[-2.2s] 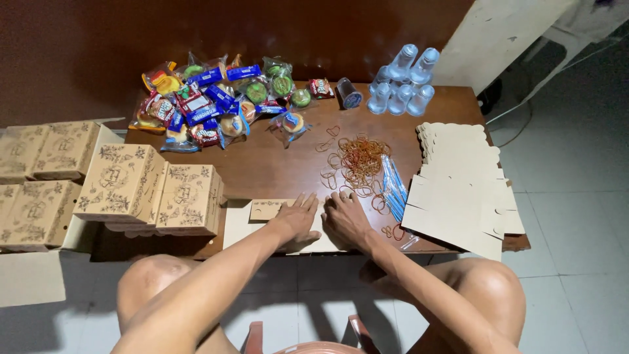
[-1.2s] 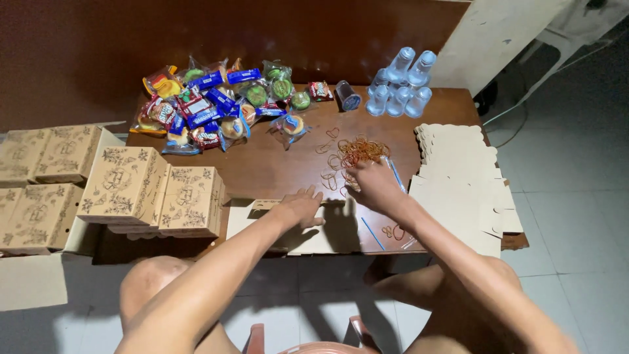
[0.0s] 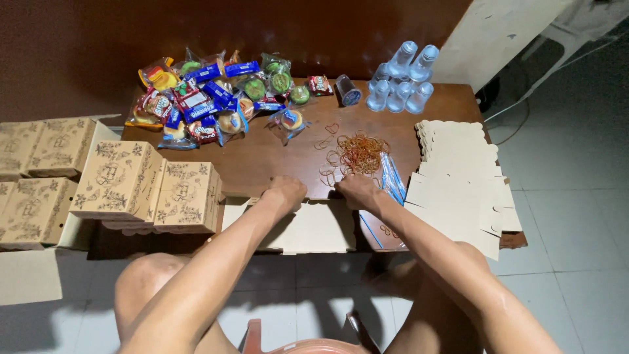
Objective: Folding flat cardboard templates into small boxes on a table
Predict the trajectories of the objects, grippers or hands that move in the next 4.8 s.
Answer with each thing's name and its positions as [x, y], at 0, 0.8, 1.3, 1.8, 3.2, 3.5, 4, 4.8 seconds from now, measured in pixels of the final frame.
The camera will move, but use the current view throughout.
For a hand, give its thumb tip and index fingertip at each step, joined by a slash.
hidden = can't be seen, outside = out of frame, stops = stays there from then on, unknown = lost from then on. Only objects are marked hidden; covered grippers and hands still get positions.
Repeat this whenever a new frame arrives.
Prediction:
tan cardboard box template: [299, 224] [301, 223] [296, 221] [295, 220] [302, 179] [302, 178] [308, 184] [309, 178]
left hand: [300, 201]/[294, 194] [286, 208]/[287, 199] [275, 195]/[277, 190] [265, 188]/[263, 190] [262, 184]/[261, 180] [272, 190]/[251, 182] [281, 224]/[273, 200] [305, 214]/[276, 198]
right hand: [352, 198]/[345, 193] [350, 208]/[348, 198] [353, 178]/[357, 173] [342, 197]/[339, 194] [324, 237]/[317, 203] [322, 250]/[312, 215] [313, 260]/[302, 223] [307, 250]/[296, 215]

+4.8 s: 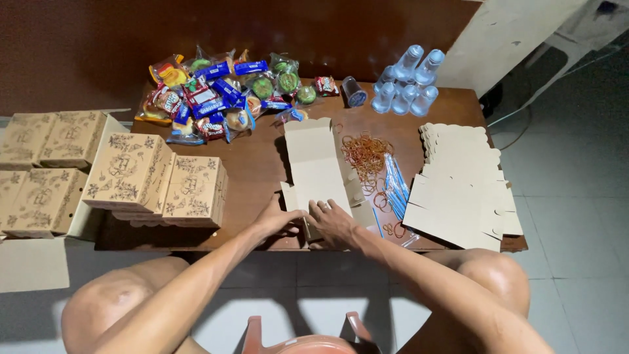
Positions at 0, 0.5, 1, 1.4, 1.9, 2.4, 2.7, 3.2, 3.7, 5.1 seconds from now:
tan cardboard box template: [318, 177] [319, 176] [323, 170] stops
left hand: [314, 212]/[285, 196] [294, 194]/[280, 193] [296, 204]/[294, 205] [302, 199]/[301, 201] [307, 198]/[305, 200] [307, 196]/[303, 200] [308, 198]/[302, 201] [306, 196]/[306, 197] [302, 199]/[303, 197] [300, 193]/[295, 202]
right hand: [314, 248]/[304, 213] [304, 228]/[309, 220] [303, 207]/[309, 209] [308, 204]/[309, 199] [312, 203]/[313, 197] [313, 195]/[312, 197] [313, 196]/[311, 199] [312, 196]/[314, 197] [310, 196]/[310, 190] [301, 201]/[297, 198]

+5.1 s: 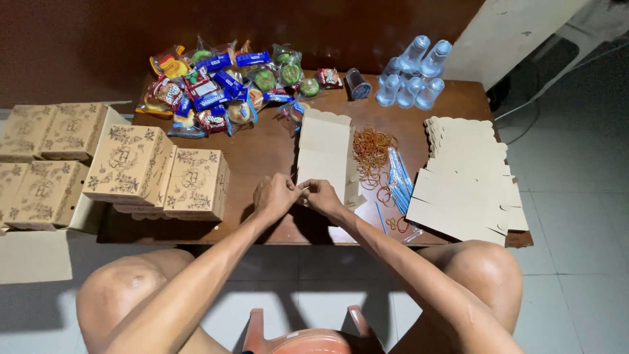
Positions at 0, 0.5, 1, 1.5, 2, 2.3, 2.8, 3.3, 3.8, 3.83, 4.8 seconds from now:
tan cardboard box template: [325, 160] [325, 160] [322, 162] [321, 160] [318, 166] [317, 170] [304, 170] [308, 173] [305, 170] stops
left hand: [298, 186]/[294, 195] [296, 189]/[288, 189] [312, 181]/[297, 167] [343, 227]/[337, 215] [337, 225]/[335, 219] [333, 224]/[330, 224] [328, 205]/[320, 208] [338, 211]/[334, 214] [334, 211]/[332, 213] [332, 210]/[331, 212] [329, 206]/[330, 206]
right hand: [301, 194]/[296, 191] [301, 192]/[299, 188] [355, 183]/[361, 176] [339, 199]/[346, 201] [348, 196]/[348, 195] [357, 203]/[357, 203] [354, 205]/[356, 204] [340, 206]/[342, 211] [339, 209]/[341, 200] [338, 209]/[340, 200] [336, 203]/[338, 195]

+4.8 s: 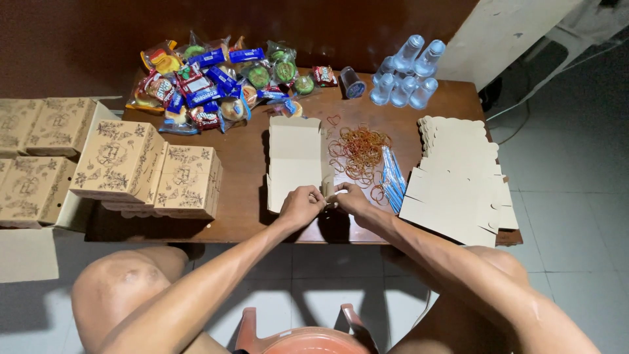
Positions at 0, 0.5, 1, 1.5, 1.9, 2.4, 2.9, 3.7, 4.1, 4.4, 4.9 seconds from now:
tan cardboard box template: [296, 165] [295, 166] [296, 166] [297, 166] [297, 164] [297, 165] [301, 170] [307, 176] [307, 173] [307, 175] [313, 169]
left hand: [322, 204]/[323, 204] [321, 201]/[320, 196] [322, 202]/[323, 198] [323, 202]/[324, 199] [315, 196]/[320, 194] [284, 166]/[265, 146] [286, 190]/[275, 162] [293, 177]/[289, 175] [294, 183]/[295, 164] [291, 186]/[290, 184] [290, 191]/[292, 191]
right hand: [330, 201]/[331, 193] [329, 197]/[330, 194] [328, 196]/[329, 194] [327, 196]/[330, 195] [320, 195]/[332, 202] [319, 202]/[327, 207] [325, 208]/[331, 214] [290, 237]/[294, 208] [299, 228]/[297, 207] [298, 228]/[294, 205] [302, 220]/[307, 208]

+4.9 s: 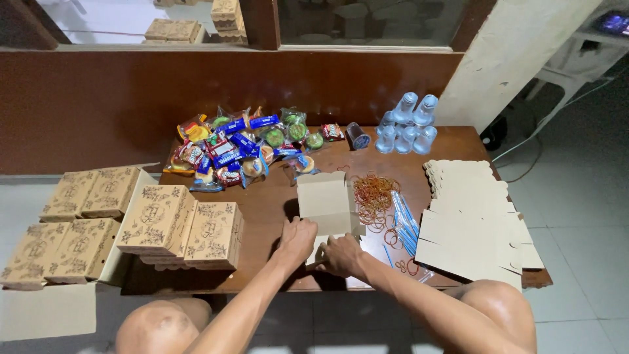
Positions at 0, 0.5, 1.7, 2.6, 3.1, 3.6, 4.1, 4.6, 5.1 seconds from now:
tan cardboard box template: [326, 216] [329, 218] [335, 224] [346, 214] [346, 219] [347, 227] stops
left hand: [306, 238]/[308, 238] [307, 242]/[306, 245] [304, 245]/[309, 241] [314, 226]/[311, 227] [323, 255]/[315, 247] [315, 244]/[316, 242] [315, 236]/[315, 237] stops
right hand: [319, 265]/[323, 253] [319, 263]/[328, 248] [313, 229]/[308, 228] [325, 217]/[326, 210] [324, 225]/[324, 221] [323, 233]/[322, 232] [321, 232]/[322, 232] [318, 236]/[317, 235] [320, 235]/[320, 237]

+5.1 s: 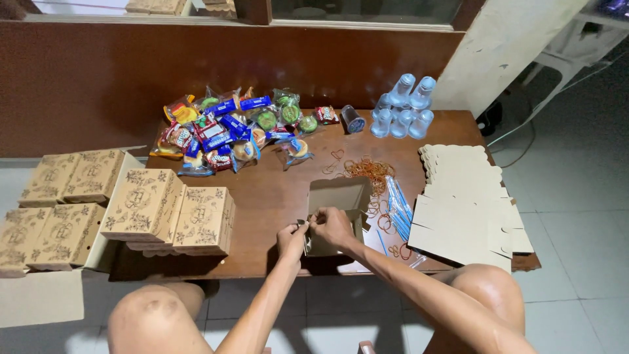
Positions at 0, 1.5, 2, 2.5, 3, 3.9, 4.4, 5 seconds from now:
tan cardboard box template: [337, 216] [337, 211] [338, 212] [336, 214] [335, 214] [333, 212] [326, 223] [324, 225]
left hand: [308, 224]/[307, 226] [306, 219]/[305, 222] [306, 223]/[303, 224] [308, 225]/[307, 227] [303, 225]/[303, 226] [308, 225]/[305, 225] [299, 231]/[297, 231] [296, 229]/[292, 230]
right hand: [311, 222]/[312, 223] [314, 223]/[314, 223] [314, 222]/[314, 223] [311, 226]/[311, 226] [311, 224]/[310, 226] [311, 226]/[308, 227] [304, 249]/[311, 248] [305, 253]/[313, 240]

